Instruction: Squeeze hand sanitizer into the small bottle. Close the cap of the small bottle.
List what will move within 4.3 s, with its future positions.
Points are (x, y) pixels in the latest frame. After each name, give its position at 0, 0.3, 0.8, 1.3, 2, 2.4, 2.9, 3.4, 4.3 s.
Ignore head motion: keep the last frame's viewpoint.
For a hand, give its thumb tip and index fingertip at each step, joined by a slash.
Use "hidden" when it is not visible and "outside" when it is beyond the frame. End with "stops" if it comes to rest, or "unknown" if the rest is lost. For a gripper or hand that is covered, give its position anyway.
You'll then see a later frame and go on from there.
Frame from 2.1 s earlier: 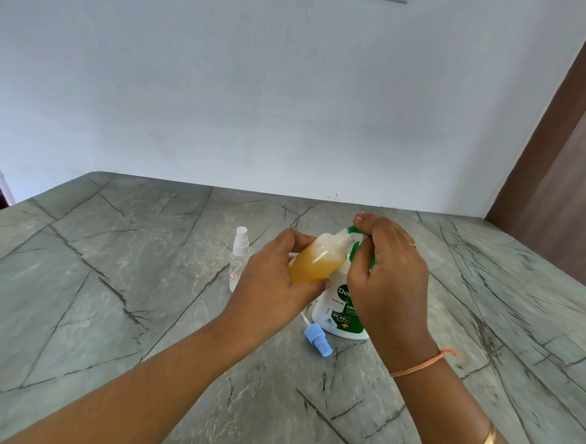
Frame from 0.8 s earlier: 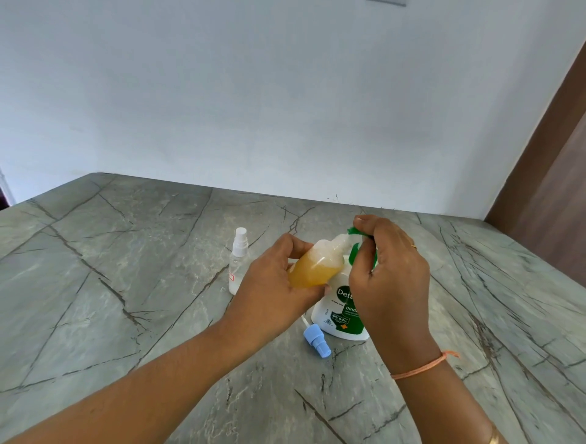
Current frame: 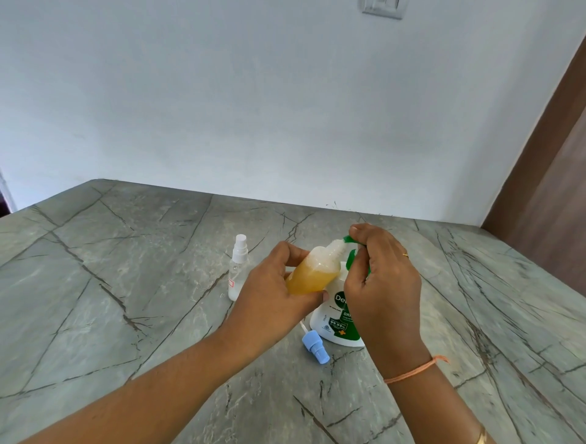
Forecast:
small bottle of yellow liquid: (314, 270) (316, 271) (315, 269) (312, 271) (265, 313) stops
blue spray cap: (316, 346) (316, 346) (316, 346) (316, 346) (316, 346) (316, 346) (306, 334) (330, 254) (270, 270)
left hand: (336, 291)/(317, 259) (336, 294)/(317, 256) (335, 290)/(315, 255) (332, 292)/(312, 261) (287, 332)/(263, 294) (287, 333)/(261, 293) (282, 326)/(262, 291) stops
right hand: (366, 245)/(353, 231) (365, 245)/(353, 230) (364, 243)/(350, 231) (366, 247)/(354, 229) (360, 239)/(352, 219) (350, 243)/(341, 227) (304, 335)/(305, 310) (328, 247)/(325, 253) (268, 261)/(262, 264)

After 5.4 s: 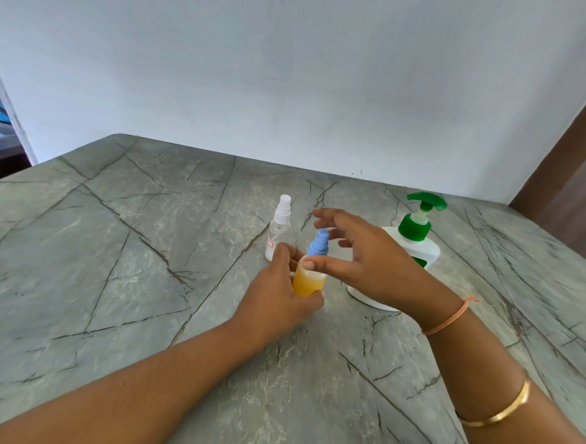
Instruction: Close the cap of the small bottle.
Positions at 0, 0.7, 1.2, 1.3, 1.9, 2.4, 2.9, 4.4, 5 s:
small bottle of yellow liquid: (309, 278) (309, 278) (309, 278) (309, 278) (309, 279) (308, 281) (308, 280) (316, 290) (310, 285)
blue spray cap: (319, 244) (320, 244) (319, 245) (319, 246) (321, 247) (320, 249) (322, 247) (329, 250) (329, 250)
left hand: (326, 286)/(306, 256) (326, 287)/(306, 260) (325, 287)/(307, 261) (325, 287)/(307, 260) (328, 287)/(306, 261) (327, 288)/(306, 263) (328, 290)/(309, 265) (318, 302)/(329, 269) (318, 291)/(327, 272)
right hand: (297, 258)/(306, 212) (308, 256)/(328, 191) (314, 260)/(327, 201) (309, 262)/(326, 205) (300, 264)/(326, 217) (295, 266)/(326, 213) (298, 265)/(312, 224) (295, 252)/(286, 248) (298, 240)/(322, 271)

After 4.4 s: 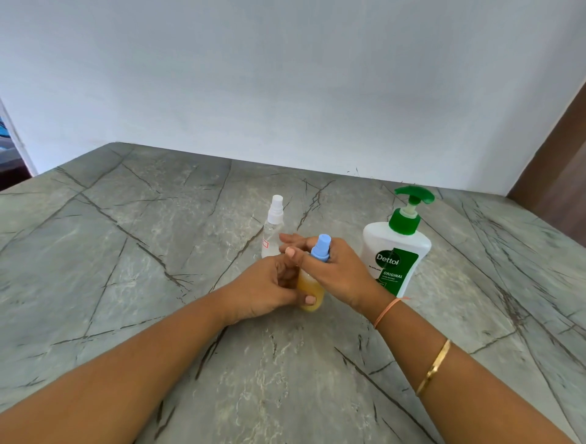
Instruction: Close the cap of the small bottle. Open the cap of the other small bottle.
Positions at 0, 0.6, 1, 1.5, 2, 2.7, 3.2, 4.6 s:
small bottle of yellow liquid: (310, 287) (304, 283) (309, 282) (305, 269) (306, 232) stops
blue spray cap: (321, 247) (320, 247) (321, 247) (312, 230) (316, 197) (311, 205) stops
small clear bottle with red label: (272, 241) (272, 241) (272, 241) (272, 241) (272, 241) (272, 241) (286, 254) (303, 276)
white spray cap: (276, 209) (276, 209) (276, 209) (276, 209) (276, 209) (276, 209) (289, 220) (315, 242)
left hand: (313, 299)/(323, 266) (313, 288)/(321, 269) (328, 292)/(313, 262) (314, 280)/(298, 250) (289, 257)/(284, 244) (277, 241)/(254, 207) (303, 250)/(286, 233) (317, 278)/(308, 261)
right hand: (288, 251)/(280, 247) (290, 239)/(315, 268) (300, 256)/(315, 256) (303, 240)/(309, 237) (315, 206)/(312, 200) (306, 225)/(328, 192) (308, 230)/(311, 213) (299, 253)/(316, 219)

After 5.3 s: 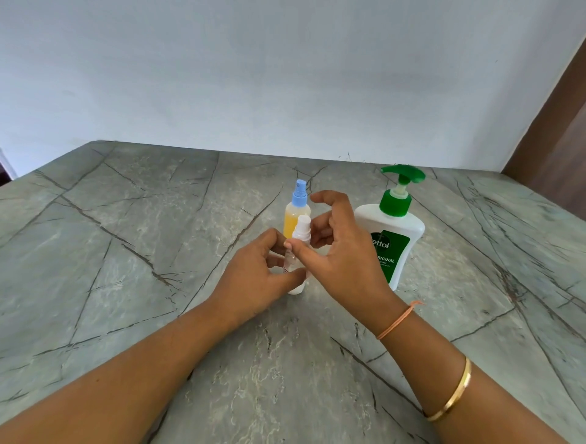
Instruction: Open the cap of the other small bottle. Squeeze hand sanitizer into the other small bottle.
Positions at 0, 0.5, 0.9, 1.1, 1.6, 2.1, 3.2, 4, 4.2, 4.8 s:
small clear bottle with red label: (295, 267) (295, 268) (296, 263) (292, 257) (284, 253) (292, 257) (303, 261) (302, 259) (303, 256) (330, 214)
white spray cap: (302, 230) (305, 231) (343, 204) (365, 213) (341, 275) (336, 293) (340, 298) stops
Dettol pump bottle: (386, 243) (386, 243) (386, 243) (386, 243) (386, 243) (386, 243) (371, 247) (366, 248) stops
left hand: (309, 266)/(298, 251) (309, 267)/(303, 251) (313, 268)/(303, 245) (309, 264)/(299, 246) (300, 258)/(291, 238) (308, 266)/(301, 240) (314, 272)/(313, 243) (317, 268)/(310, 228) (317, 266)/(312, 227) (347, 229)/(348, 189)
right hand: (285, 240)/(308, 194) (291, 243)/(297, 201) (335, 215)/(330, 181) (351, 217)/(356, 198) (325, 264)/(338, 250) (329, 261)/(344, 251) (372, 231)/(389, 206) (400, 230)/(400, 192) (416, 202)/(427, 163) (398, 177)/(382, 161)

